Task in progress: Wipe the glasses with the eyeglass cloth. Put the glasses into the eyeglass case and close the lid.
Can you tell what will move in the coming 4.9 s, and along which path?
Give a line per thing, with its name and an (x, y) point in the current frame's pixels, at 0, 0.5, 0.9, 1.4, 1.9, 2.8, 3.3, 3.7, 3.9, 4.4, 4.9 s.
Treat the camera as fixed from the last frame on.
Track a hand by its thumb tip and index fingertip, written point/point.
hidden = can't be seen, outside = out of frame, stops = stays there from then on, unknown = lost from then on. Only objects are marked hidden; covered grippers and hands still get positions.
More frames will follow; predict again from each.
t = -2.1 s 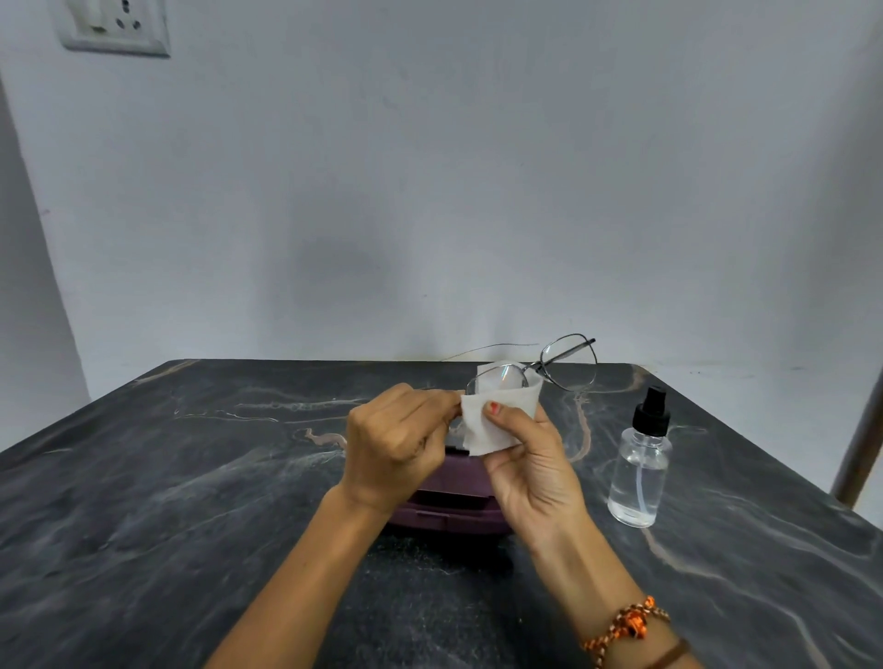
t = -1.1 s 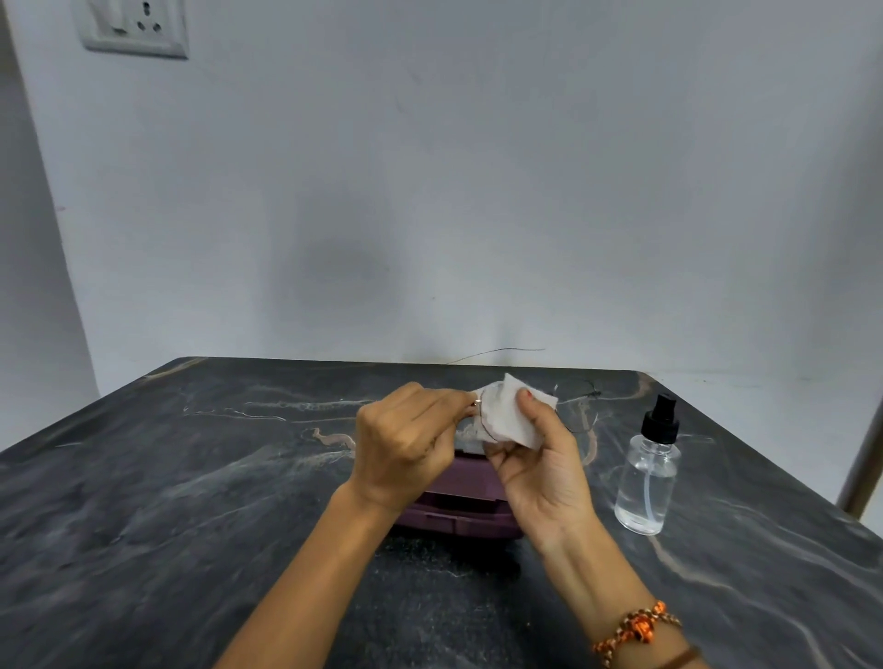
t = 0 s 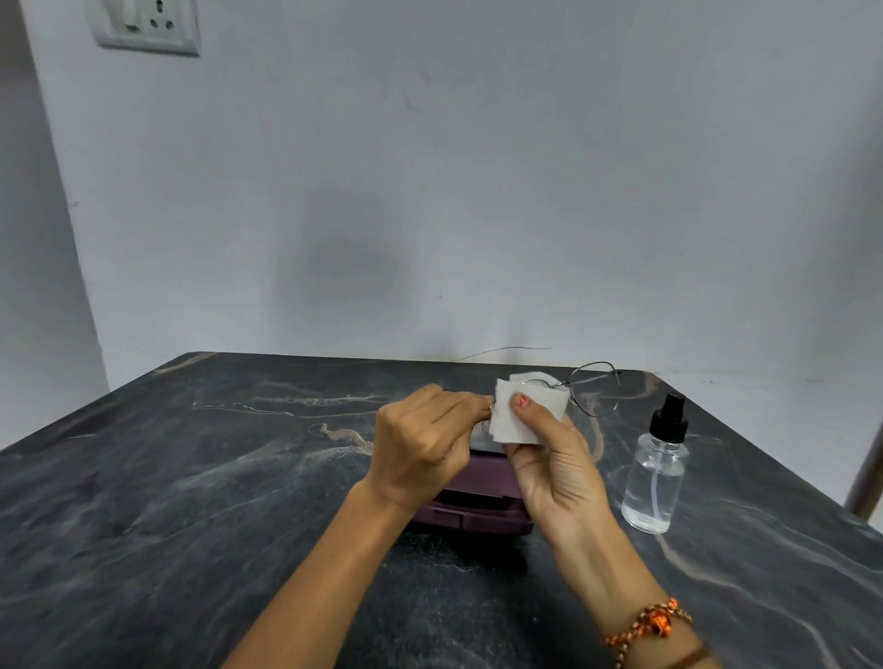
metal-framed eyeglasses: (563, 385) (548, 385) (558, 381) (560, 389) (540, 375) (487, 353) (490, 359) (496, 364) (506, 375) (523, 384) (524, 388)
white eyeglass cloth: (530, 410) (517, 421) (535, 402) (519, 410) (520, 417) (562, 476) (548, 485) (553, 493) stops
left hand: (469, 397)/(485, 402) (456, 386)/(467, 392) (474, 397)/(479, 401) (455, 393)/(475, 401) (456, 376)/(454, 385) (415, 360)/(412, 362) (414, 359)/(413, 361) (419, 356)/(415, 360) (429, 361)/(423, 362) (438, 379)/(445, 367) (436, 380)/(443, 351)
right hand: (508, 399)/(518, 382) (501, 412)/(496, 396) (525, 384)/(523, 382) (500, 402)/(496, 387) (504, 413)/(495, 398) (557, 460)/(561, 448) (563, 480)/(570, 429) (570, 389)/(564, 379) (586, 381)/(567, 374) (588, 375)/(579, 381) (584, 381)/(584, 379)

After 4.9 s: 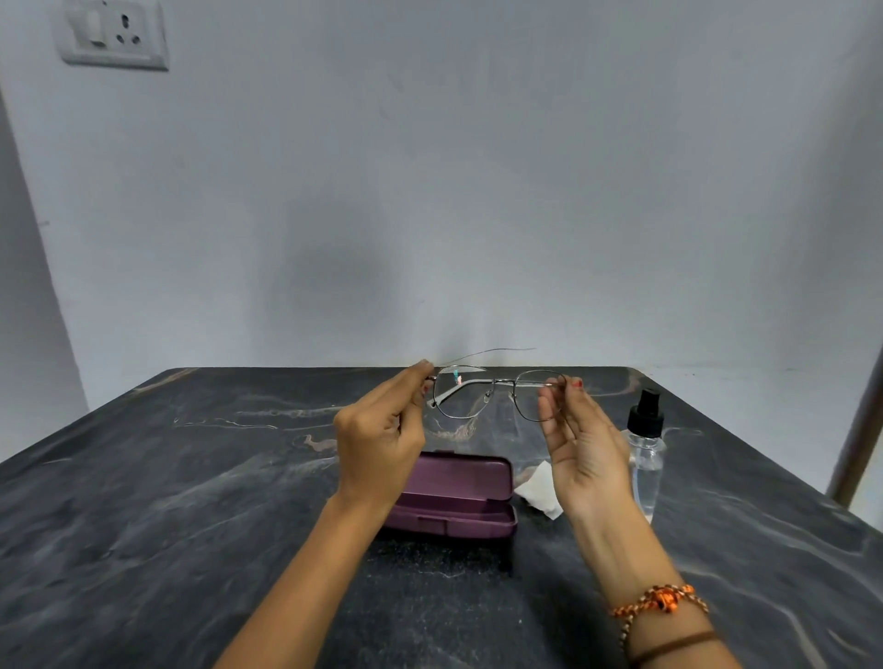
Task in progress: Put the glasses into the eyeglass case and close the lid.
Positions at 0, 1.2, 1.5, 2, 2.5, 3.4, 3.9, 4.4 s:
metal-framed eyeglasses: (502, 390) (459, 382) (459, 385) (406, 408) (277, 491) (285, 530) (281, 533) (270, 549)
left hand: (415, 387)/(420, 357) (390, 359)/(390, 352) (393, 361)/(392, 355) (338, 388)/(338, 385) (218, 463)/(221, 462) (227, 497)/(227, 498) (218, 485)/(224, 484) (271, 480)/(278, 477)
right hand: (561, 380)/(561, 379) (524, 385)/(525, 377) (521, 390)/(520, 382) (469, 405)/(473, 390) (342, 491)/(335, 492) (349, 512)/(340, 502) (325, 501)/(344, 484) (370, 516)/(344, 490)

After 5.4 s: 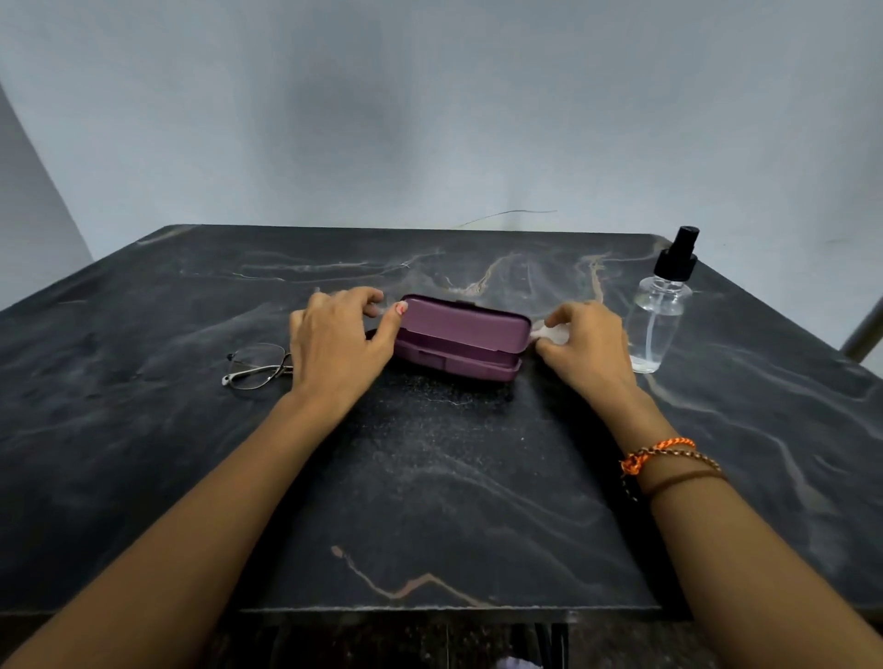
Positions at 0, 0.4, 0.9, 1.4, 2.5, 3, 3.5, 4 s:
white eyeglass cloth: (552, 332) (562, 291) (477, 279) (430, 288) (438, 318) (442, 339) (452, 350) (449, 358)
left hand: (398, 295)/(380, 285) (403, 298)/(390, 286) (413, 276)/(423, 264) (438, 302)/(438, 278) (377, 297)/(392, 285) (381, 309)/(396, 302) (386, 330)/(402, 325) (381, 339)/(405, 340)
right hand: (542, 333)/(550, 318) (565, 285)/(565, 288) (486, 263)/(490, 261) (441, 281)/(441, 279) (506, 314)/(485, 308) (505, 335)/(488, 333) (512, 339)/(501, 325) (503, 360)/(494, 334)

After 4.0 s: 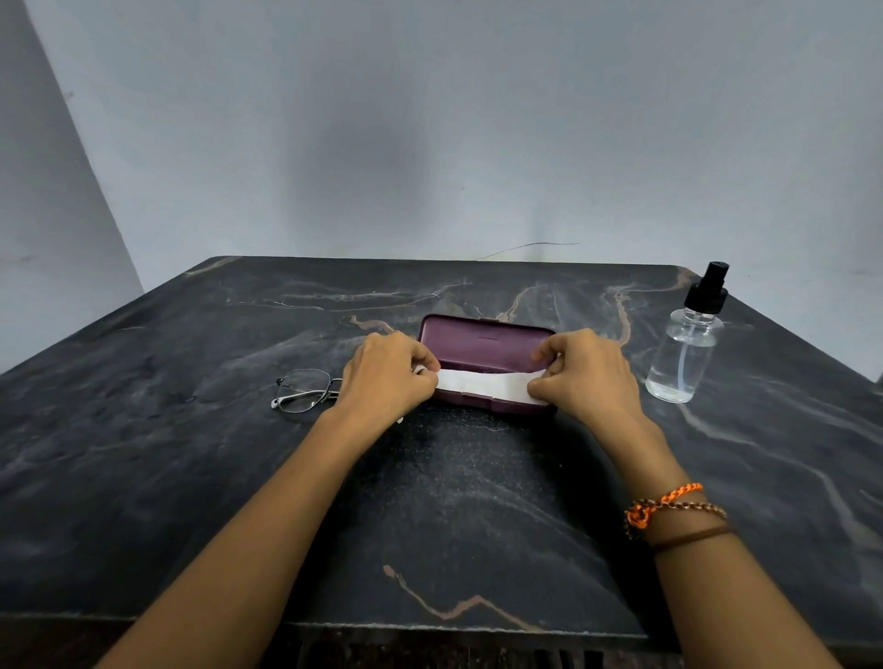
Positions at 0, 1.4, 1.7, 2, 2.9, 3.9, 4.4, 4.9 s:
metal-framed eyeglasses: (331, 392) (331, 392) (331, 392) (331, 392) (331, 392) (318, 401) (322, 366) (484, 311)
left hand: (420, 367)/(442, 367) (453, 367)/(456, 369) (452, 371)/(460, 372) (449, 365)/(454, 367) (374, 305)/(376, 303) (282, 350)/(274, 380) (272, 313)/(280, 334) (408, 307)/(415, 312)
right hand: (537, 388)/(527, 363) (542, 377)/(514, 371) (541, 375)/(520, 370) (546, 369)/(531, 366) (505, 343)/(491, 330) (412, 411)/(414, 403) (414, 372)/(416, 373) (550, 305)/(545, 310)

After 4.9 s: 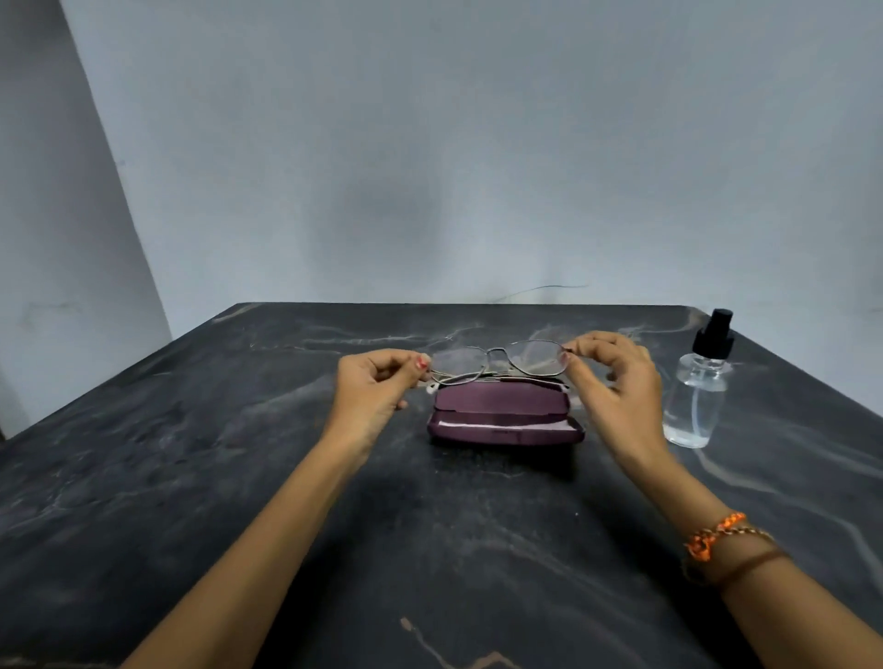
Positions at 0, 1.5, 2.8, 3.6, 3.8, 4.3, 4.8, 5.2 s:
metal-framed eyeglasses: (497, 361) (511, 412) (506, 418) (506, 420) (506, 420) (506, 420) hidden hidden
left hand: (424, 355)/(431, 360) (445, 397)/(447, 397) (469, 417)/(451, 380) (467, 438)/(451, 386) (467, 440)/(451, 383) (466, 440)/(439, 367) (472, 449)/(469, 387) (486, 453)/(495, 374)
right hand: (560, 352)/(555, 357) (567, 417)/(563, 421) (566, 418)/(567, 402) (552, 462)/(563, 354) (550, 470)/(565, 351) (551, 447)/(552, 373) (551, 460)/(549, 408) (551, 448)/(534, 397)

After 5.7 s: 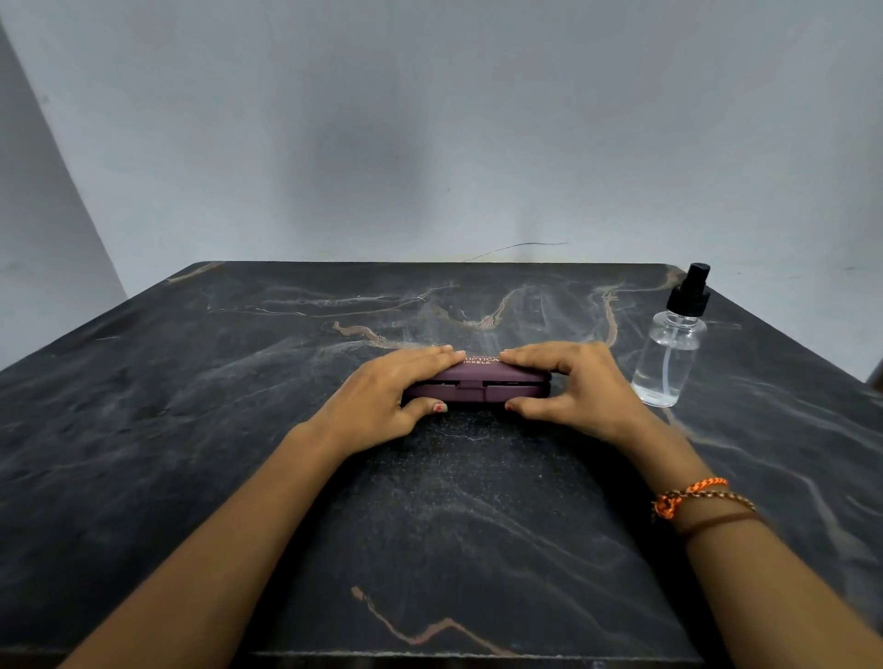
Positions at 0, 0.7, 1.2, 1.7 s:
right hand: (507, 407)/(499, 354) (491, 405)/(481, 346) (491, 403)/(480, 349) (485, 406)/(489, 347)

